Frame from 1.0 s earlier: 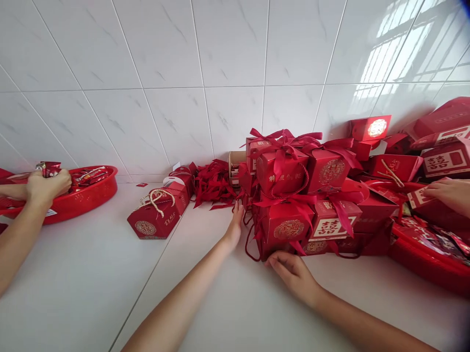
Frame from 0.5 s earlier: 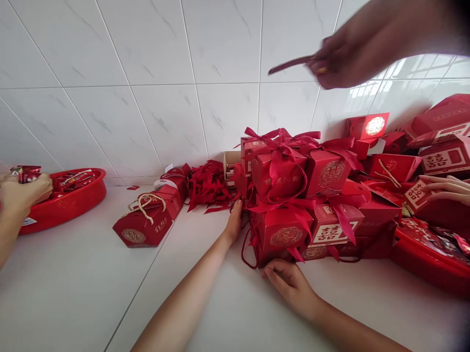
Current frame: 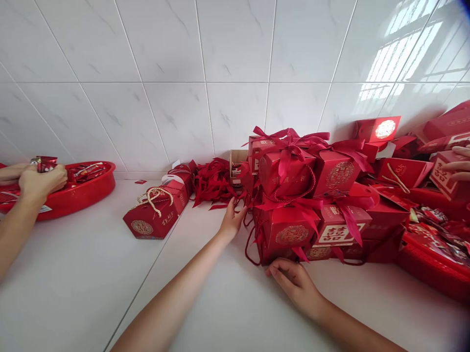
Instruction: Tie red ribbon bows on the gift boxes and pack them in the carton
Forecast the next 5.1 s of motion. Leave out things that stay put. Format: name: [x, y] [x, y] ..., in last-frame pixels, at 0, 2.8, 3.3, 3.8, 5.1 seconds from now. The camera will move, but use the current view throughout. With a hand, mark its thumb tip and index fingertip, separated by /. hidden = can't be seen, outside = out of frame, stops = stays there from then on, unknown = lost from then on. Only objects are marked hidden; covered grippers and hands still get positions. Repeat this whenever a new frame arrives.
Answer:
red gift box with gold rope handles: [151, 215] [151, 215] [250, 295] [261, 291] [261, 301]
red satin ribbon: hidden hidden hidden outside [314, 347]

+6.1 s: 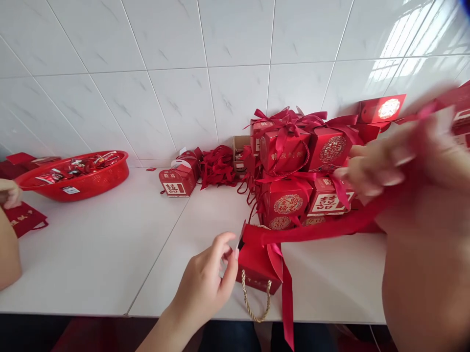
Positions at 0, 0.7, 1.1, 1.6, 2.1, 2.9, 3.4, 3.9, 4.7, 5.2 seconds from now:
red gift box with gold rope handles: [258, 260] [261, 261] [262, 261] [268, 262] [270, 258] [254, 274] [257, 266] [260, 268] [275, 263] [275, 263]
red satin ribbon: [283, 237] [280, 263] [279, 257] [283, 255] [278, 245] [261, 256] [258, 251] [259, 253] [276, 246] [272, 246]
left hand: [235, 254]/[237, 241] [160, 219]/[158, 227] [244, 225]/[238, 243] [236, 233]/[231, 247] [218, 230]/[218, 225] [242, 253]/[235, 246] [235, 252]/[225, 256] [233, 253]/[224, 268] [230, 258]/[228, 260] [235, 256]/[233, 237]
right hand: [362, 139]/[352, 180] [241, 237]/[260, 247] [238, 238]/[256, 248] [251, 233]/[251, 239] [286, 251]/[291, 246] [283, 258]/[274, 257] [285, 252]/[277, 248] [276, 242]/[289, 253] [311, 246]/[308, 246] [310, 263]/[298, 247]

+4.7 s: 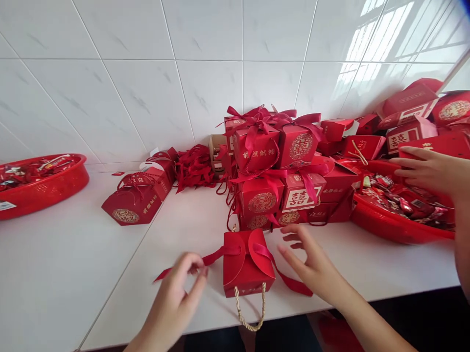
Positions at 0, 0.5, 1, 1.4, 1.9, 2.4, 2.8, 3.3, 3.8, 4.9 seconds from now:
red satin ribbon: [252, 249] [248, 250] [251, 254] [251, 255] [250, 254] [245, 260] [248, 268] [247, 269] [251, 249] [251, 256]
left hand: [203, 269]/[202, 272] [208, 266]/[207, 245] [207, 256]/[207, 267] [204, 260]/[210, 251] [189, 254]/[189, 255] [188, 211]/[193, 212] [213, 182]/[223, 202] [237, 190]/[248, 227] [247, 220]/[242, 246] [180, 288]/[182, 289]
right hand: [283, 247]/[281, 246] [284, 264]/[273, 248] [301, 250]/[301, 248] [305, 246]/[305, 247] [317, 244]/[315, 244] [317, 210]/[316, 206] [288, 181]/[279, 196] [270, 183]/[262, 194] [262, 216]/[246, 223] [334, 250]/[335, 233]

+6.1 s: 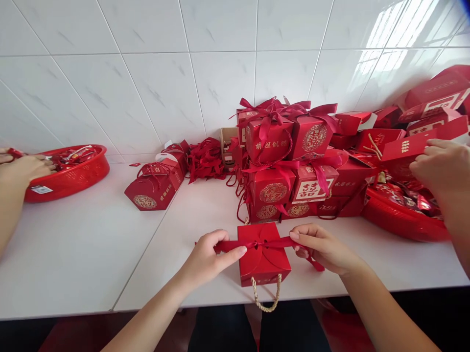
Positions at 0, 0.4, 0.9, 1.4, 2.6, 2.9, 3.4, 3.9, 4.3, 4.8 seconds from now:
red gift box with gold rope handles: [263, 253] [268, 255] [263, 254] [264, 256] [259, 262] [259, 263] [258, 265] [258, 258] [254, 264] [254, 267]
red satin ribbon: [261, 243] [277, 232] [265, 239] [262, 240] [259, 237] [257, 239] [255, 241] [256, 238] [256, 239] [258, 255]
left hand: [243, 246]/[224, 250] [271, 233]/[268, 214] [255, 238]/[256, 217] [246, 243]/[237, 256] [251, 246]/[256, 246] [246, 248]/[252, 252] [248, 239]/[247, 247] [255, 240]/[251, 234] [251, 244]/[257, 244] [248, 250]/[256, 252]
right hand: [291, 235]/[302, 249] [298, 233]/[292, 245] [266, 235]/[260, 241] [266, 236]/[262, 247] [264, 238]/[272, 230] [261, 246]/[255, 242] [257, 242]/[255, 254] [259, 236]/[253, 246] [265, 245]/[252, 248] [269, 266]/[260, 241]

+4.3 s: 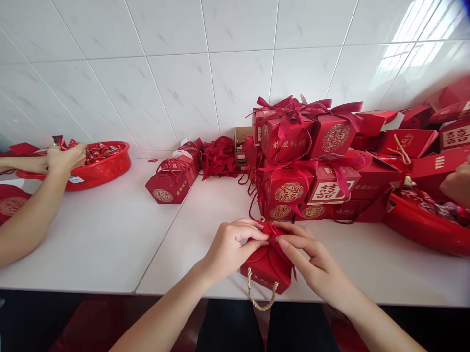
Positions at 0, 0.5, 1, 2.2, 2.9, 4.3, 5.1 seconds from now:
red satin ribbon: [271, 236] [273, 251] [269, 253] stops
left hand: [266, 240]/[272, 240] [263, 246]/[271, 248] [258, 245]/[267, 248] [262, 249]/[249, 251] [276, 245]/[261, 253] [273, 255]/[257, 254] [275, 250]/[255, 252]
right hand: [280, 242]/[267, 244] [285, 262]/[276, 237] [275, 245]/[264, 250] [281, 270]/[264, 278] [279, 239]/[285, 239] [287, 239]/[290, 233] [285, 233]/[301, 254]

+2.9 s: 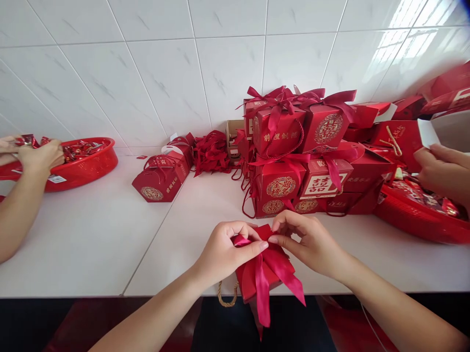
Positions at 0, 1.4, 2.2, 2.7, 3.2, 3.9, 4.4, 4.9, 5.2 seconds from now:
red gift box with gold rope handles: [262, 263] [260, 266] [262, 264] [262, 263] [262, 265] [261, 267] [261, 265] [263, 264] [272, 256]
red satin ribbon: [262, 250] [262, 254] [262, 251] [263, 252] [264, 253] [256, 253] [255, 250] [257, 249] [268, 243]
left hand: [267, 242]/[251, 252] [264, 253]/[247, 252] [265, 248]/[245, 251] [265, 249]/[243, 249] [265, 251]/[246, 250] [255, 230]/[245, 247] [251, 232]/[238, 243] [245, 237]/[245, 242] [255, 286]/[250, 216]
right hand: [270, 237]/[276, 236] [277, 236]/[281, 230] [275, 231]/[292, 251] [276, 230]/[282, 247] [277, 232]/[281, 249] [253, 250]/[255, 255] [255, 249]/[261, 256] [264, 253]/[262, 257] [277, 244]/[275, 249]

